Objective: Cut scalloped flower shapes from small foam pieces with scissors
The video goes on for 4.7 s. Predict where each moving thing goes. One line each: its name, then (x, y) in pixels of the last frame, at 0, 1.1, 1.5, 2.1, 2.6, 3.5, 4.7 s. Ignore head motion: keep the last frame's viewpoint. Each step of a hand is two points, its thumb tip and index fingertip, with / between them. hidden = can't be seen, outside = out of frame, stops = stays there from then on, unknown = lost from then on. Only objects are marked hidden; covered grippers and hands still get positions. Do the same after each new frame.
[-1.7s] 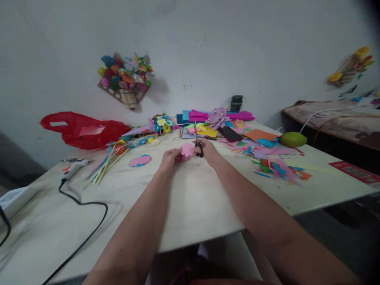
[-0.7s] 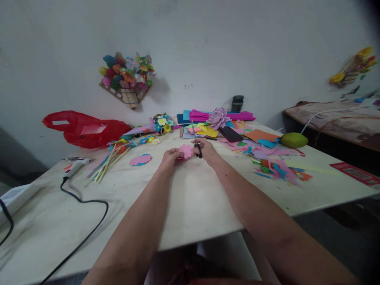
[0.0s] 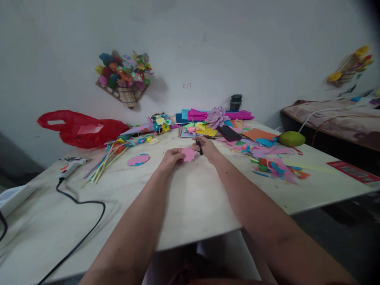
black-handled scissors: (197, 140) (195, 143) (197, 141) (195, 142) (193, 145) (187, 149) (187, 150)
pink scalloped foam piece: (188, 154) (184, 155) (183, 153) (182, 150) (177, 144) stops
left hand: (186, 156)/(184, 156) (186, 154)/(186, 153) (184, 152)/(180, 153) (185, 152)/(184, 151) (181, 146)/(179, 147) (179, 145)/(174, 147) (179, 145)/(175, 146)
right hand: (190, 146)/(193, 140) (188, 150)/(190, 143) (189, 146)/(192, 142) (188, 149)/(191, 143) (186, 147)/(188, 149) (184, 152)/(188, 157) (183, 153)/(188, 158)

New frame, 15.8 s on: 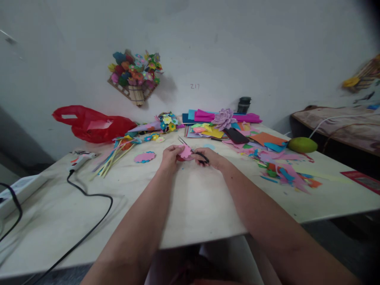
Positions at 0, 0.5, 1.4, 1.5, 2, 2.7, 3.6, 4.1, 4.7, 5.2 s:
black-handled scissors: (192, 151) (192, 152) (191, 151) (191, 151) (191, 151) (191, 151) (191, 152) (199, 146) stops
left hand: (186, 147)/(181, 150) (186, 146)/(180, 150) (185, 145)/(181, 149) (186, 145)/(180, 149) (185, 145)/(180, 148) (183, 145)/(179, 148) (182, 145)/(178, 148) (185, 144)/(184, 147) (182, 139)/(187, 149) (190, 152)/(187, 152)
right hand: (190, 156)/(193, 159) (188, 157)/(192, 159) (187, 156)/(192, 158) (187, 156)/(192, 158) (186, 158)/(191, 158) (186, 157)/(191, 158) (186, 159)/(192, 159) (192, 151)/(195, 147) stops

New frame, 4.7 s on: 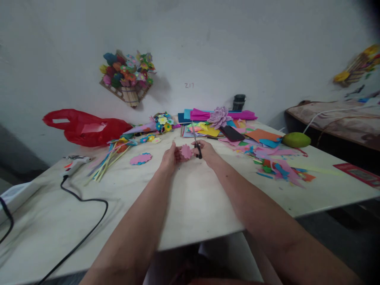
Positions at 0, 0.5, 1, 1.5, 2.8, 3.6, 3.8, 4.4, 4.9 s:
black-handled scissors: (197, 144) (197, 144) (204, 140) (198, 142) (200, 140) (197, 143) (196, 143) stops
pink scalloped foam piece: (186, 151) (186, 151) (185, 150) (188, 153) (186, 151) (184, 151) (183, 149) (183, 148) (179, 143)
left hand: (177, 139)/(183, 149) (186, 152)/(183, 152) (185, 150)/(181, 151) (186, 152)/(184, 152) (186, 151)/(181, 151) (186, 151)/(184, 150) (186, 150)/(184, 149) (187, 151)/(184, 149) (182, 145)/(178, 147)
right hand: (189, 150)/(192, 145) (190, 150)/(193, 145) (195, 141)/(199, 141) (191, 148)/(193, 142) (192, 143)/(196, 141) (190, 149)/(193, 143) (189, 152)/(192, 144) (188, 150)/(192, 144) (188, 147)/(191, 147)

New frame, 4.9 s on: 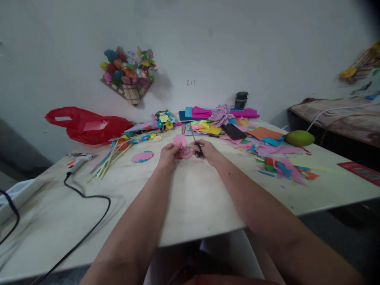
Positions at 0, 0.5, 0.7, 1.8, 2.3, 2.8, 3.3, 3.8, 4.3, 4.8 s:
black-handled scissors: (196, 143) (192, 146) (192, 147) (190, 149) stops
right hand: (189, 145)/(192, 145) (188, 148)/(191, 153) (187, 150)/(192, 155) (186, 152)/(190, 156) (186, 153)/(189, 156) (186, 152)/(189, 156) (186, 153)/(188, 156) (187, 153)/(190, 156) stops

